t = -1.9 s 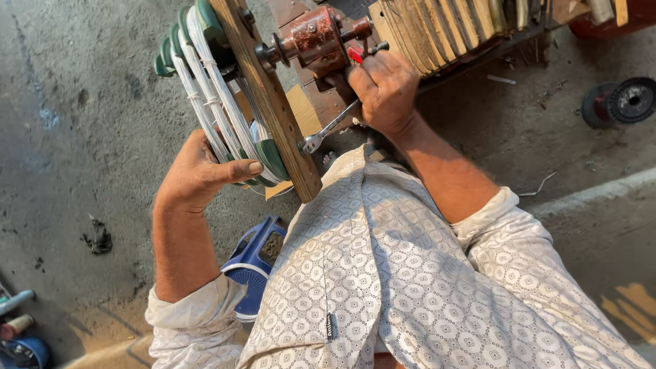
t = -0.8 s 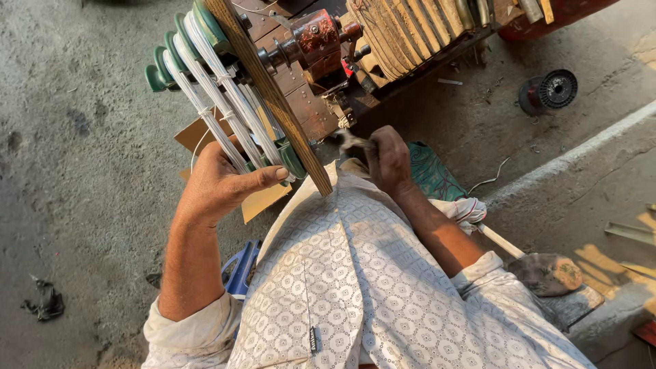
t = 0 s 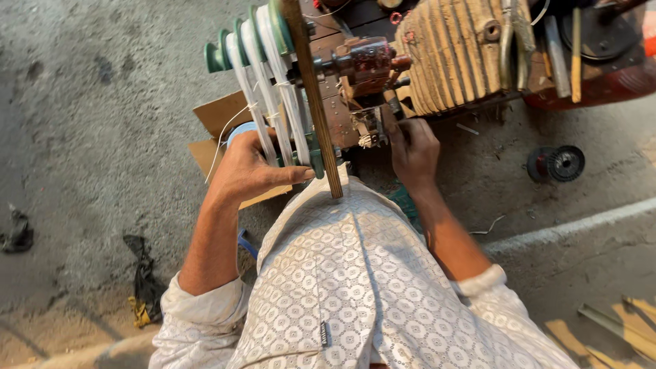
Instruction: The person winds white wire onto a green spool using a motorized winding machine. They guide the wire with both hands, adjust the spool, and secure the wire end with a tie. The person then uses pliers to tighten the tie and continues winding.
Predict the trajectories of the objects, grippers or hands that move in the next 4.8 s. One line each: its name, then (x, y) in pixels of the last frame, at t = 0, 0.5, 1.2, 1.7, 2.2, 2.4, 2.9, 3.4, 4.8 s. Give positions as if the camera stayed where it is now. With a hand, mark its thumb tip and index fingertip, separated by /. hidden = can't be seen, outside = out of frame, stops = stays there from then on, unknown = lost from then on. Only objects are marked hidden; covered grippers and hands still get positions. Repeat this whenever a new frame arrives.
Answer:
bundle of white wire coils: (271, 94) (272, 95) (271, 94) (269, 97) (274, 95) (281, 96) (291, 97) (299, 95) (298, 99)
left hand: (306, 178)/(298, 155) (309, 172)/(300, 149) (308, 174)/(301, 153) (300, 179)/(292, 150) (300, 184)/(295, 148) (298, 178)/(291, 152) (264, 173)/(288, 143) (267, 167)/(294, 140) (257, 155)/(289, 129)
right hand: (388, 129)/(391, 130) (342, 153)/(338, 147) (343, 140)/(336, 133) (341, 161)/(335, 145) (358, 140)/(352, 138) (354, 142)/(348, 142) (347, 164)/(354, 146) (351, 164)/(358, 143) (365, 134)/(362, 122)

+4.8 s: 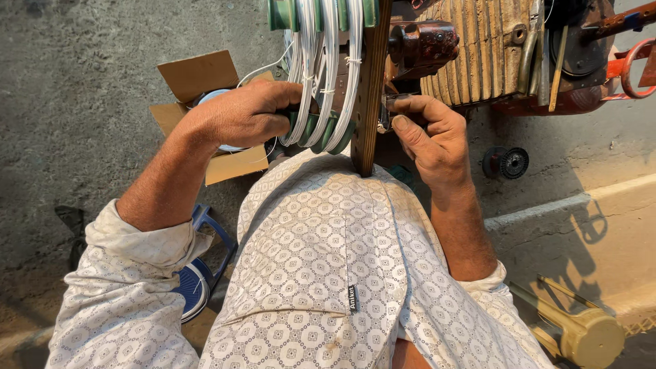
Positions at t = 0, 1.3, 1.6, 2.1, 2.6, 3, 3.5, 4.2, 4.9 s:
bundle of white wire coils: (326, 74) (325, 45) (305, 42) (293, 41) (280, 90) (301, 104) (308, 101) stops
green stepped spool: (320, 133) (329, 114) (317, 112) (307, 109) (304, 146) (320, 149) (330, 142) (326, 134) (323, 137)
left hand: (277, 129)/(310, 105) (332, 120)/(338, 73) (320, 115)/(320, 81) (308, 111)/(306, 83) (303, 152)/(302, 121) (319, 163)/(315, 133) (332, 162)/(326, 133) (328, 151)/(321, 136) (326, 160)/(321, 136)
right hand: (398, 120)/(393, 107) (348, 70)/(332, 71) (326, 67)/(318, 77) (313, 63)/(302, 66) (296, 113)/(292, 114) (336, 116)/(325, 95) (425, 114)/(423, 103) (379, 138)/(368, 124) (366, 139)/(355, 125)

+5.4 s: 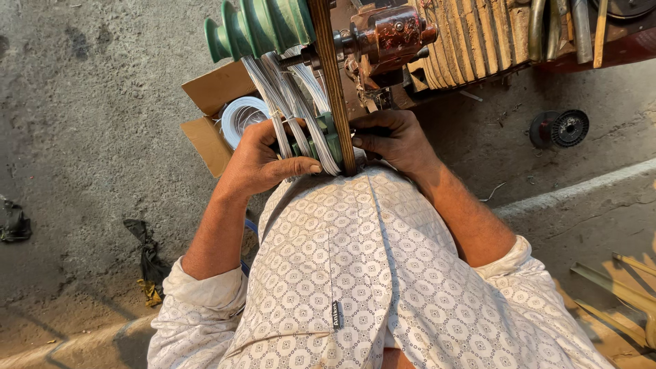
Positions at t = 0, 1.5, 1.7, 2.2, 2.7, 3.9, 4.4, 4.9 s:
bundle of white wire coils: (292, 111) (290, 112) (289, 111) (289, 112) (293, 113) (304, 107) (305, 107) (309, 104)
green stepped spool: (313, 144) (313, 142) (312, 142) (312, 141) (314, 142) (324, 141) (324, 139) (329, 140)
wooden winding arm with fixed green spool: (327, 49) (323, 48) (322, 49) (322, 50) (327, 50) (351, 45) (356, 47) (359, 44)
left hand: (317, 168)/(314, 139) (314, 166)/(312, 135) (314, 167)/(311, 135) (314, 166)/(310, 133) (319, 170)/(313, 135) (327, 170)/(322, 136) (331, 170)/(327, 134) (334, 168)/(328, 137)
right hand: (357, 142)/(351, 127) (353, 131)/(353, 127) (351, 118)/(354, 135) (366, 141)/(356, 127) (352, 124)/(350, 133) (365, 119)/(354, 124) (369, 118)/(356, 113) (371, 120)/(359, 114)

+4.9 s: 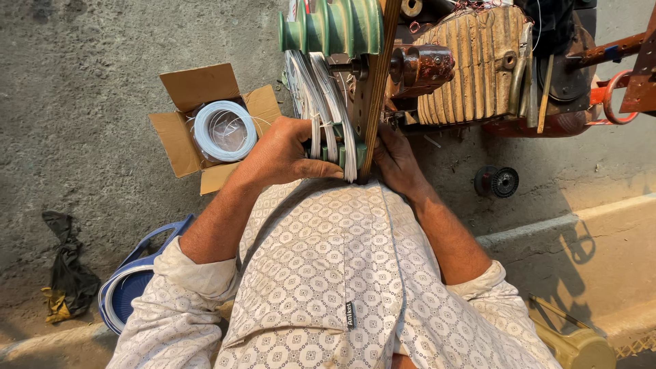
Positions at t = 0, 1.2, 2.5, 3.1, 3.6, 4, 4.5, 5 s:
bundle of white wire coils: (323, 113) (302, 119) (314, 112) (312, 111) (309, 112) (308, 112) (300, 111) (299, 112)
green stepped spool: (336, 150) (312, 143) (325, 140) (326, 142) (325, 136) (322, 128) (313, 132) (312, 133)
wooden winding arm with fixed green spool: (379, 70) (335, 57) (368, 67) (369, 68) (369, 68) (369, 63) stops
pliers: (523, 74) (513, 66) (362, 177) (360, 172) (360, 169) (364, 170) (507, 87) (507, 83)
left hand: (337, 177)/(334, 147) (311, 168)/(311, 142) (335, 169)/(329, 147) (332, 171)/(324, 150) (330, 167)/(327, 140) (326, 159)/(326, 132) (319, 161)/(314, 138) (321, 159)/(317, 136)
right hand: (372, 140)/(358, 133) (486, 79)/(503, 84) (348, 198)/(351, 165) (349, 186)/(353, 153) (350, 189)/(355, 151) (357, 189)/(350, 171) (482, 103)/(499, 106) (478, 108)/(488, 114)

